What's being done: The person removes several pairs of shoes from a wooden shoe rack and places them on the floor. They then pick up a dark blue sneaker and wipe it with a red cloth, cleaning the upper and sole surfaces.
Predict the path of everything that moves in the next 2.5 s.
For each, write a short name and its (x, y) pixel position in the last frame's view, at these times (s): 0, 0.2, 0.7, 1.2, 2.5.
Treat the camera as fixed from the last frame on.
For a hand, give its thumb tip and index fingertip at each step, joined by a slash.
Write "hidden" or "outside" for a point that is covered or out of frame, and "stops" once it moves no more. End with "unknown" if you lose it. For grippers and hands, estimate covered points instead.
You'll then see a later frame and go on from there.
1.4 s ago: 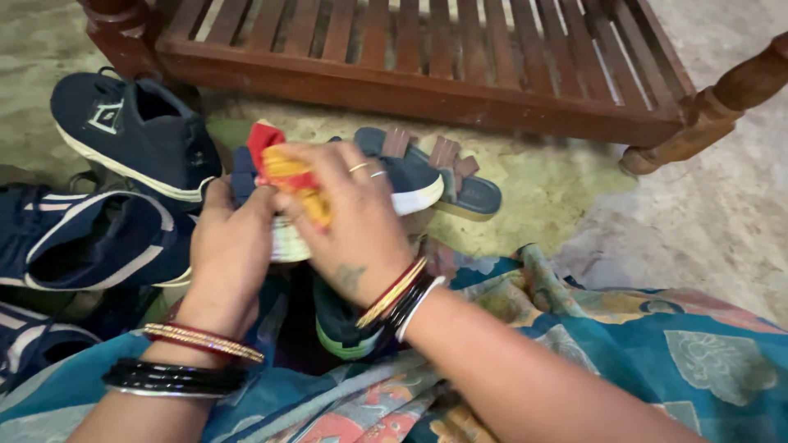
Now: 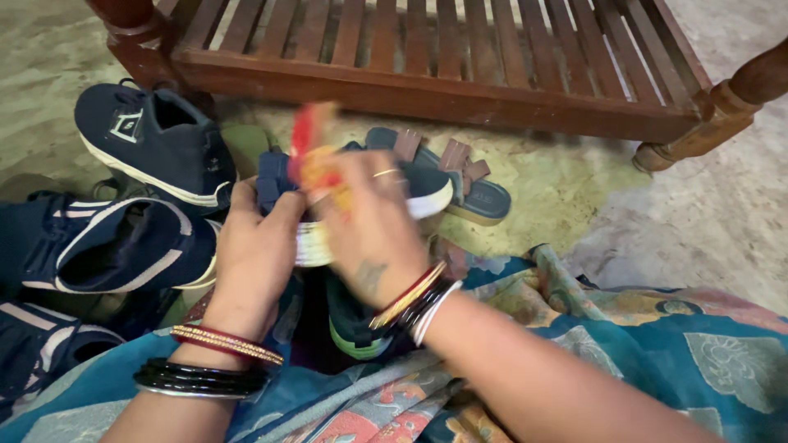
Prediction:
dark blue sneaker with white sole: (351, 201) (338, 209) (339, 208) (342, 213) (344, 205)
red and yellow cloth: (318, 160) (338, 162) (365, 163) (345, 165) (396, 157)
right hand: (337, 202)/(346, 171) (366, 178)/(373, 150) (382, 172)/(390, 148) (377, 187)/(380, 163) (397, 172)/(402, 152)

